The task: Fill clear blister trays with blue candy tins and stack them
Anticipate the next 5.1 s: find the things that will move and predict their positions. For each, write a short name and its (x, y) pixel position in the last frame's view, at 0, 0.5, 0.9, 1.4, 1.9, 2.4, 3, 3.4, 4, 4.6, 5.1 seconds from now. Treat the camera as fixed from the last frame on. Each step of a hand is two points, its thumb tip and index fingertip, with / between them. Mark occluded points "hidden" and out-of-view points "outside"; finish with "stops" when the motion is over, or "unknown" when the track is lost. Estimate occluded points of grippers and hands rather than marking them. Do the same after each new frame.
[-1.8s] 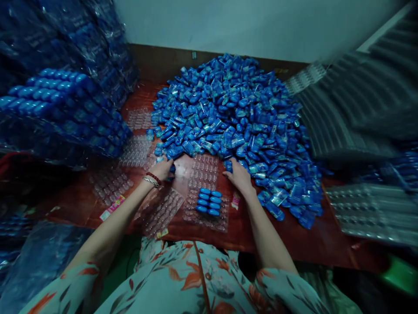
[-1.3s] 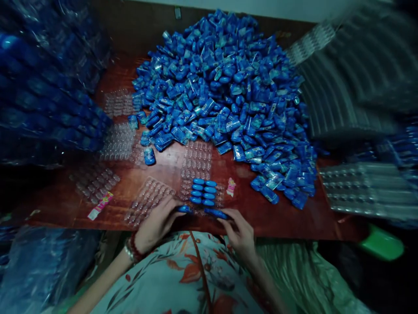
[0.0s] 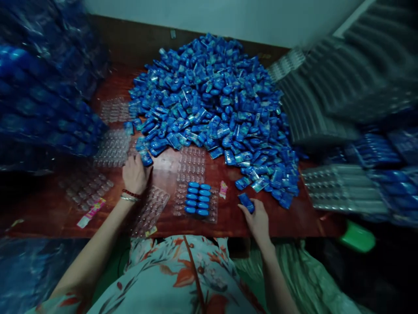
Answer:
clear blister tray with blue tins: (197, 201) (197, 201) (197, 201) (197, 201) (197, 201) (197, 201) (197, 201) (192, 202) (188, 169) stops
empty clear blister tray: (192, 165) (192, 165) (192, 165) (192, 165) (192, 165) (192, 165) (192, 165) (190, 166) (134, 189) (127, 182) (127, 182)
blue candy tin: (146, 159) (149, 157) (154, 186) (170, 216) (187, 220) (188, 217) (189, 215) (186, 180) stops
blue candy tin: (246, 202) (231, 223) (231, 217) (229, 222) (203, 222) (200, 219) (196, 215) (197, 219) (197, 198) (197, 180) (197, 180)
left hand: (153, 165)/(144, 156) (152, 161)/(154, 157) (154, 188)/(150, 177) (168, 223)/(172, 209) (177, 232)/(183, 218) (192, 225)/(196, 217) (183, 223)/(189, 212) (184, 167)/(177, 152) (122, 202)/(113, 194) (161, 146)/(161, 143) (149, 157)/(154, 157)
right hand: (242, 203)/(247, 199) (231, 226)/(232, 219) (233, 217)/(232, 210) (232, 221)/(231, 220) (213, 229)/(205, 221) (204, 222)/(199, 219) (200, 220)/(195, 214) (200, 223)/(197, 214) (195, 187)/(193, 181) (217, 139)/(214, 135) (212, 153)/(211, 141)

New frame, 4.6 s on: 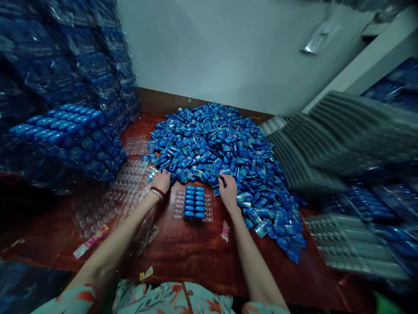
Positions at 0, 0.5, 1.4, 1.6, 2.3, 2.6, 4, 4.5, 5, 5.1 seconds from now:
blue candy tin: hidden hidden hidden (181, 175) (182, 182) hidden (172, 184) (185, 184) (187, 182) (186, 181)
blue candy tin: hidden hidden hidden (203, 179) (210, 191) hidden (215, 197) (209, 192) stops
left hand: (171, 178)/(170, 176) (159, 187)/(163, 188) (185, 178)/(180, 170) (184, 177)/(180, 170) (175, 189)/(178, 191) (180, 190)/(183, 191) (165, 193)/(166, 188) (178, 197)/(183, 198) (175, 193)/(184, 184) (168, 189)/(173, 180)
right hand: (220, 178)/(218, 174) (215, 190)/(214, 179) (217, 176)/(213, 172) (209, 185)/(202, 178) (216, 197)/(209, 190) (214, 194)/(205, 189) (219, 200)/(218, 196) (213, 199)/(207, 199) (221, 203)/(217, 194) (229, 206)/(224, 200)

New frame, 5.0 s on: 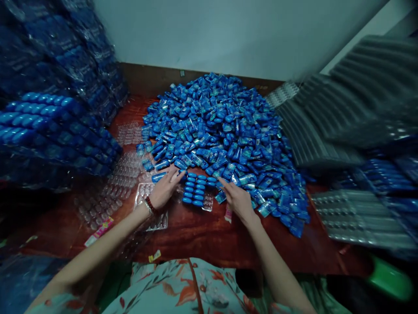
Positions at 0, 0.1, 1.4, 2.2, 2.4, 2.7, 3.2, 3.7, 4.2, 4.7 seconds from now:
blue candy tin: (159, 177) (164, 176) (178, 184) (180, 181) (179, 185) (179, 185) (179, 185) hidden hidden hidden
blue candy tin: (221, 197) (224, 195) (212, 191) (209, 185) (210, 190) (210, 190) (210, 190) hidden hidden hidden
blue candy tin: hidden (163, 164) (163, 164) (163, 164) (163, 164) (165, 165) (158, 178) (175, 193) (179, 189) (178, 191)
blue candy tin: hidden hidden hidden hidden (222, 183) (222, 190) (228, 212) (213, 197) stops
left hand: (174, 181)/(183, 172) (166, 178)/(171, 169) (174, 189)/(181, 181) (181, 193)/(185, 192) (170, 179)/(175, 173) (166, 166)/(167, 164) (163, 178)/(162, 174) (173, 196)/(179, 193) (177, 196)/(183, 192) (183, 164)/(177, 158)
right hand: (223, 187)/(219, 179) (231, 190)/(226, 184) (219, 194)/(211, 191) (212, 194)/(207, 192) (226, 190)/(219, 183) (225, 194)/(216, 189) (225, 210)/(229, 205) (220, 201)/(212, 196) (212, 202)/(206, 196) (220, 183)/(220, 175)

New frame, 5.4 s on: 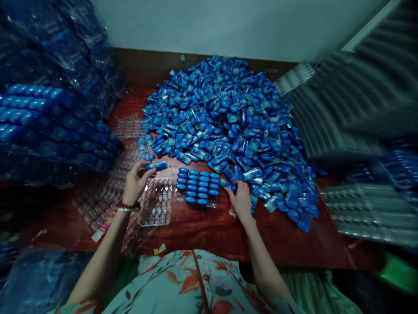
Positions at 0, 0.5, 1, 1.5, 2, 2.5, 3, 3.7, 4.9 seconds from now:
blue candy tin: (156, 167) (176, 193) (180, 193) (183, 199) (183, 196) (183, 194) (183, 194) (183, 194) hidden
blue candy tin: (229, 185) (231, 197) (214, 198) (213, 203) (218, 197) (217, 200) (217, 200) (217, 200) hidden
blue candy tin: hidden hidden hidden hidden (183, 159) (186, 157) (154, 174) (176, 205) (180, 203)
blue candy tin: hidden hidden hidden hidden (237, 174) (240, 178) (239, 198) (228, 222) (217, 209)
left hand: (156, 170)/(153, 166) (171, 197)/(178, 193) (172, 199)/(178, 200) (181, 210)/(184, 212) (182, 189)/(181, 186) (184, 164)/(185, 157) (157, 178)/(157, 174) (172, 208)/(176, 202) (174, 208)/(181, 207)
right hand: (227, 185)/(232, 183) (234, 200)/(234, 194) (223, 204)/(214, 198) (220, 213)/(208, 208) (222, 209)/(212, 197) (234, 182)/(235, 178) (238, 200)/(240, 197) (231, 226)/(230, 216) (225, 213)/(215, 204)

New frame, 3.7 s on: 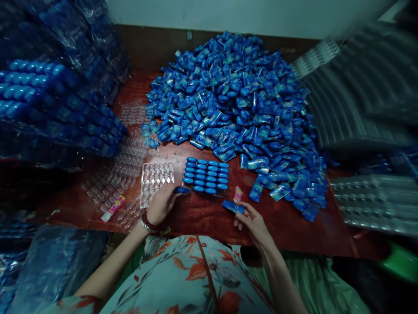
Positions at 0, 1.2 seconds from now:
blue candy tin: (233, 208) (222, 195)
right hand: (236, 211)/(235, 203) (230, 200)/(220, 191)

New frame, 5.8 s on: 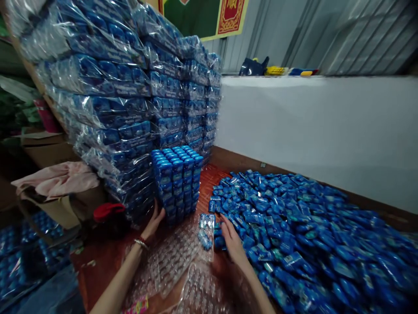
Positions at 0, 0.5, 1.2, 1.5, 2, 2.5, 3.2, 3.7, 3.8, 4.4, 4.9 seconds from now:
clear blister tray with blue tins: (177, 161) (179, 161) (185, 155) stops
empty clear blister tray: hidden hidden hidden outside outside outside outside (174, 257) (188, 261) (181, 262) (181, 262)
stack of trays of blue tins: (178, 188) (180, 186) (181, 176) stops
blue candy tin: hidden hidden hidden hidden hidden hidden hidden hidden hidden (263, 283) (243, 301)

